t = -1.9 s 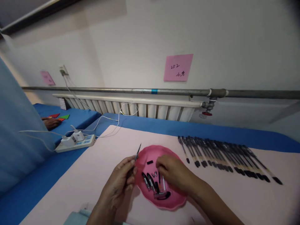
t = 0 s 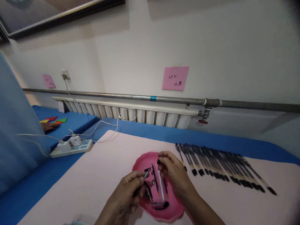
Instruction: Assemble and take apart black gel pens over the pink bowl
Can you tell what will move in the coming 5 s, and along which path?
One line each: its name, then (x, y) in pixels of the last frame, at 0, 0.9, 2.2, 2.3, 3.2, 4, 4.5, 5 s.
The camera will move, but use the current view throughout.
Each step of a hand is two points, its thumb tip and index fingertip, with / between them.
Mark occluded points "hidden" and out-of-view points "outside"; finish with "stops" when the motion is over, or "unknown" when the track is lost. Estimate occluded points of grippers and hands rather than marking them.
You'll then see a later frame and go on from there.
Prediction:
black gel pen with clear barrel: (144, 178) (142, 186) (144, 179) (144, 179) (144, 180) (143, 181) (142, 179) (139, 183)
black rubber pen grip: (159, 162) (157, 167) (153, 165) (153, 164) (151, 167) (149, 169) (148, 166) (143, 174)
left hand: (146, 174)/(146, 176) (145, 175)/(149, 182) (147, 176)/(147, 179) (147, 177)/(147, 179) (147, 176)/(145, 181) (147, 180)/(149, 179) (146, 176)/(144, 181) (143, 172)/(142, 178)
right hand: (159, 159)/(157, 157) (156, 161)/(159, 164) (153, 158)/(154, 161) (153, 158)/(154, 161) (151, 162)/(151, 164) (150, 164)/(151, 159) (147, 165)/(150, 169) (143, 169)/(148, 176)

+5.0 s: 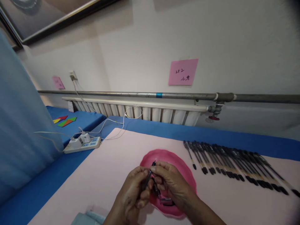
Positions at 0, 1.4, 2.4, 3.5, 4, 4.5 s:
black gel pen with clear barrel: (147, 179) (141, 180) (147, 184) (148, 182) (146, 180) (141, 178)
black rubber pen grip: (151, 171) (146, 165) (153, 171) (152, 172) (151, 168) (145, 166)
silver pen tip cone: hidden hidden (157, 163) (154, 168) (153, 162) (147, 160)
left hand: (152, 168)/(151, 174) (148, 164)/(148, 166) (155, 171)/(154, 172) (156, 168)/(154, 175) (153, 167)/(152, 171) (148, 165)/(147, 169)
right hand: (151, 166)/(156, 172) (163, 179)/(161, 182) (159, 160)/(159, 160) (153, 165)/(155, 167) (155, 162)/(151, 161) (157, 159)/(151, 160)

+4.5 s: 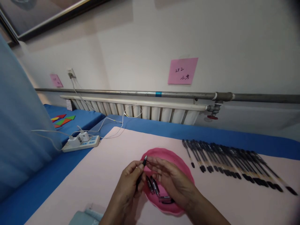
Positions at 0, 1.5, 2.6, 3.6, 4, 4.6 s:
black gel pen with clear barrel: (140, 176) (141, 176) (144, 179) (148, 174) (148, 173) (138, 173)
black rubber pen grip: (144, 164) (145, 164) (150, 167) (151, 167) (150, 167) (141, 159)
silver pen tip cone: (146, 158) (147, 159) (152, 162) (153, 164) (153, 164) (142, 153)
clear and black pen cap: (155, 186) (155, 186) hidden hidden hidden (149, 182)
left hand: (147, 163)/(146, 167) (147, 163)/(146, 167) (151, 166)/(149, 169) (153, 167)/(152, 171) (151, 168)/(152, 172) (143, 164)/(142, 163)
right hand: (156, 157)/(150, 158) (154, 158)/(149, 160) (154, 159)/(151, 160) (153, 160)/(151, 161) (154, 160)/(152, 164) (157, 186)/(151, 185)

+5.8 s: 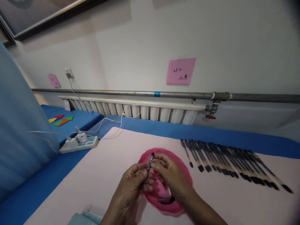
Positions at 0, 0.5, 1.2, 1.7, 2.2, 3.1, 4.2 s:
black gel pen with clear barrel: (146, 174) (145, 159) (183, 151) (185, 150) (187, 155) stops
clear and black pen cap: (151, 161) (133, 150) (179, 144) (182, 145) (181, 145) hidden hidden
black ink refill: hidden hidden (169, 177) (169, 177) (169, 177) (149, 175) (125, 160)
clear pen barrel: hidden hidden (166, 177) (166, 177) (166, 177) (156, 184) (154, 172)
left hand: (150, 169)/(148, 166) (141, 161)/(138, 156) (140, 163)/(140, 159) (140, 163)/(140, 161) (141, 164)/(142, 162) (152, 173)/(150, 180) (127, 157)/(123, 157)
right hand: (153, 163)/(153, 160) (152, 166)/(148, 174) (187, 156)/(180, 150) (187, 158)/(183, 160) (170, 173)/(166, 175) (154, 180)/(154, 179) (159, 174)/(159, 177)

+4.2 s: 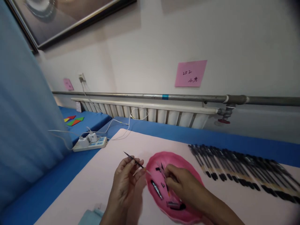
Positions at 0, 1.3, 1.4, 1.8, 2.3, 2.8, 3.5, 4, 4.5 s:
clear pen barrel: (164, 176) (154, 177) (154, 177) (155, 178) (155, 178) (155, 179) (157, 177) (154, 176) (153, 176)
left hand: (136, 159)/(133, 158) (134, 157)/(130, 157) (134, 158)/(130, 157) (135, 157)/(131, 157) (135, 157)/(131, 157) (135, 158)/(131, 157) (144, 162)/(141, 159) (139, 159)/(135, 157) (139, 159)/(134, 157)
right hand: (169, 179)/(169, 182) (168, 189)/(169, 192) (169, 189)/(168, 191) (172, 190)/(171, 193) (171, 188)/(172, 192) (171, 189)/(171, 193) (170, 184)/(171, 190) (168, 186)/(171, 190) (166, 187)/(171, 190)

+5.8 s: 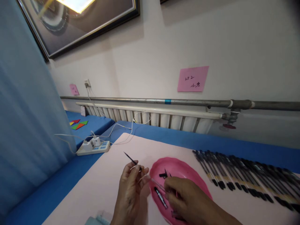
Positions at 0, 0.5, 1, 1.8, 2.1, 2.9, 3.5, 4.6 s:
black ink refill: (135, 164) (156, 171) (164, 166) (186, 162) (187, 163) (147, 174) (142, 174) (148, 179)
clear pen barrel: (157, 184) (159, 190) (153, 170) (166, 180) (167, 182) (146, 179) (142, 180) (148, 184)
silver pen tip cone: hidden hidden hidden hidden hidden (180, 184) (179, 182) (150, 164)
left hand: (141, 164)/(136, 162) (160, 176)/(161, 174) (158, 174)/(158, 172) (167, 181)/(172, 181) (167, 181)/(173, 186) (149, 167)/(151, 169) (144, 163)/(145, 161) (151, 169)/(150, 163)
right hand: (169, 194)/(173, 199) (162, 182)/(162, 188) (168, 175)/(172, 184) (178, 165)/(174, 170) (178, 168)/(174, 173) (181, 165)/(179, 168) (185, 180)/(184, 186) (170, 182)/(166, 187)

